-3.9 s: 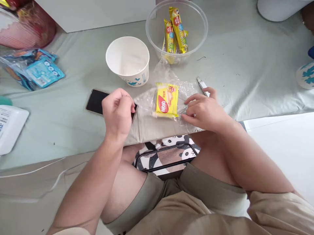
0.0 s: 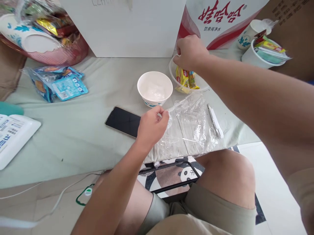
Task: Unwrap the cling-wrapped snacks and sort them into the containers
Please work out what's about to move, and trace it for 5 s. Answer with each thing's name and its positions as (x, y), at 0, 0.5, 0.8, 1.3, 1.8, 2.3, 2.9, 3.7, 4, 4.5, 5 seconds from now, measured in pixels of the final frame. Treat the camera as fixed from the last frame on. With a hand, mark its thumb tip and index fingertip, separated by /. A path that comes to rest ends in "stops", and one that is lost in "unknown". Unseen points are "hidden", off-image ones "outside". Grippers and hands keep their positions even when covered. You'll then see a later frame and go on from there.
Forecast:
clear cling wrap sheet: (186, 125) (186, 124) (185, 122) (172, 127) (165, 123) (176, 122) (181, 116) (179, 123) (174, 121) (174, 144) (189, 117)
left hand: (166, 112)/(162, 121) (165, 111)/(161, 118) (166, 112)/(158, 119) (121, 104)/(128, 113) (120, 99)/(118, 107) (144, 115)/(133, 102) (142, 111)/(142, 111) (153, 114)/(142, 103) (139, 102)/(133, 103) (174, 119)/(161, 117) (181, 132)/(182, 111)

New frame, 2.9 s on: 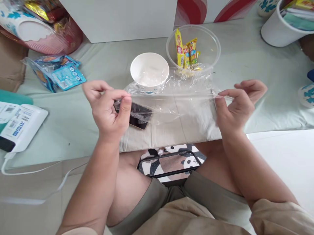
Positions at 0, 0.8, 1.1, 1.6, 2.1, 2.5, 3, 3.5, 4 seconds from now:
clear cling wrap sheet: (173, 101) (173, 110) (168, 108) (164, 131) (181, 102) (174, 102) (171, 108) (175, 113) (178, 111)
left hand: (128, 96)/(131, 97) (144, 100)/(134, 89) (131, 89)/(124, 90) (162, 104)/(152, 103) (165, 117)/(175, 96) (183, 121)/(178, 109) (173, 112)/(167, 113) (172, 103)/(162, 106) (171, 107)/(159, 100)
right hand: (216, 95)/(217, 99) (213, 92)/(216, 89) (207, 94)/(214, 88) (176, 132)/(173, 120) (190, 108)/(189, 113) (182, 113)/(188, 119) (181, 114)/(183, 119) (187, 109)/(189, 118) (200, 103)/(196, 111)

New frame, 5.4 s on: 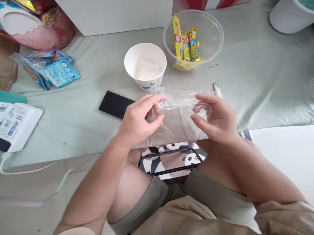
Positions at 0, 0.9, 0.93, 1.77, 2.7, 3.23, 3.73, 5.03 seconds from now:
clear cling wrap sheet: (178, 111) (179, 108) (179, 107) (172, 118) (178, 116) (145, 48) hidden (148, 68)
left hand: (160, 115)/(168, 104) (173, 112)/(165, 96) (173, 113)/(166, 100) (162, 114)/(161, 98) (174, 119)/(176, 105) (107, 80)/(109, 94) (75, 78)/(79, 96) (13, 85)/(19, 101)
right hand: (191, 116)/(192, 100) (183, 111)/(188, 114) (184, 110)/(189, 113) (200, 102)/(197, 92) (181, 116)/(185, 104) (167, 48)/(151, 30) (145, 68)/(152, 68) (63, 81)/(63, 57)

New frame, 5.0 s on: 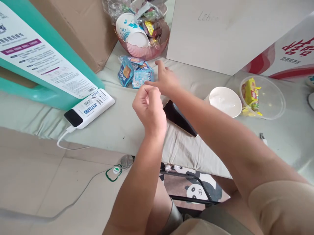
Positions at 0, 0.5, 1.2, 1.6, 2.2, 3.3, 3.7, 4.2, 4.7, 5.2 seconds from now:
cling-wrapped light blue snack packet: (143, 77) (156, 74) (240, 141) (234, 134) (243, 129) (238, 154) (236, 154) (236, 178) (234, 182) (234, 188)
white utility knife: (263, 139) (263, 139) (263, 139) (266, 148) (242, 149) (265, 141) stops
left hand: (155, 87)/(155, 100) (151, 83)/(151, 99) (248, 148)/(247, 133) (232, 139)/(235, 124) (248, 134)/(237, 118) (245, 157)/(242, 131) (238, 156)/(243, 138) (232, 176)/(251, 170) (232, 182)/(255, 178) (229, 186)/(256, 183)
right hand: (148, 84)/(156, 68) (158, 78)/(158, 71) (265, 154)/(273, 150) (260, 150)/(256, 148) (245, 154)/(234, 157) (254, 157)/(246, 153) (257, 157)/(257, 165) (211, 134)/(200, 120) (195, 119)/(207, 132) (191, 120)/(202, 126)

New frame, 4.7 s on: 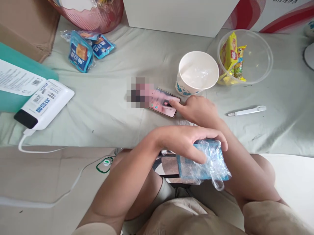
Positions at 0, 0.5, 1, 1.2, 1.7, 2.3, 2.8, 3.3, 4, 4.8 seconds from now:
cling-wrapped light blue snack packet: (203, 161) (201, 167) (202, 177) (197, 186) (197, 182) (197, 181) (194, 174) (197, 173) (201, 169) (203, 167)
black smartphone: (156, 99) (156, 99) (156, 99) (152, 98) (151, 97) (149, 94) (134, 58) (136, 59) (139, 64) (138, 63)
left hand: (198, 161)/(224, 153) (194, 167)/(221, 158) (188, 174)/(226, 168) (173, 184)/(219, 178) (178, 175)/(223, 177) (187, 175)/(228, 169) (184, 169)/(223, 162) (187, 166)/(227, 159) (191, 163)/(227, 156) (188, 160)/(229, 150)
right hand: (168, 100)/(184, 112) (165, 102)/(182, 106) (158, 108)/(154, 103) (139, 107)/(131, 98) (160, 108)/(150, 100) (152, 104)/(146, 86) (128, 62)/(134, 51) (135, 58)/(136, 50) (148, 72)/(146, 60) (134, 76)/(141, 57)

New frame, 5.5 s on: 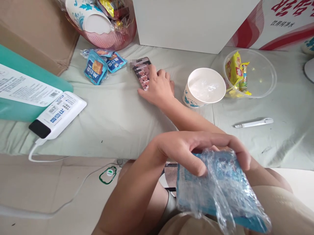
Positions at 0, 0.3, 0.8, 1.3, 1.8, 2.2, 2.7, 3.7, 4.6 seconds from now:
cling-wrapped light blue snack packet: (219, 187) (216, 184) (212, 181) (221, 128) (226, 132) (228, 119) (226, 125) (219, 120) (229, 118)
white utility knife: (254, 123) (254, 123) (254, 123) (254, 123) (254, 123) (254, 123) (254, 123) (250, 115) (241, 117)
left hand: (201, 180)/(243, 168) (205, 188)/(238, 166) (190, 188)/(225, 160) (216, 139)/(219, 110) (223, 138)/(219, 110) (228, 115)/(215, 100) (225, 127)/(219, 106) (224, 125)/(217, 125) (235, 124)/(212, 101)
right hand: (142, 88)/(147, 71) (144, 88)/(146, 68) (191, 108)/(179, 113) (226, 132)/(238, 113) (261, 114)/(255, 117) (235, 133)/(239, 122) (240, 132)/(248, 123) (250, 123)/(252, 120) (247, 124)/(247, 126)

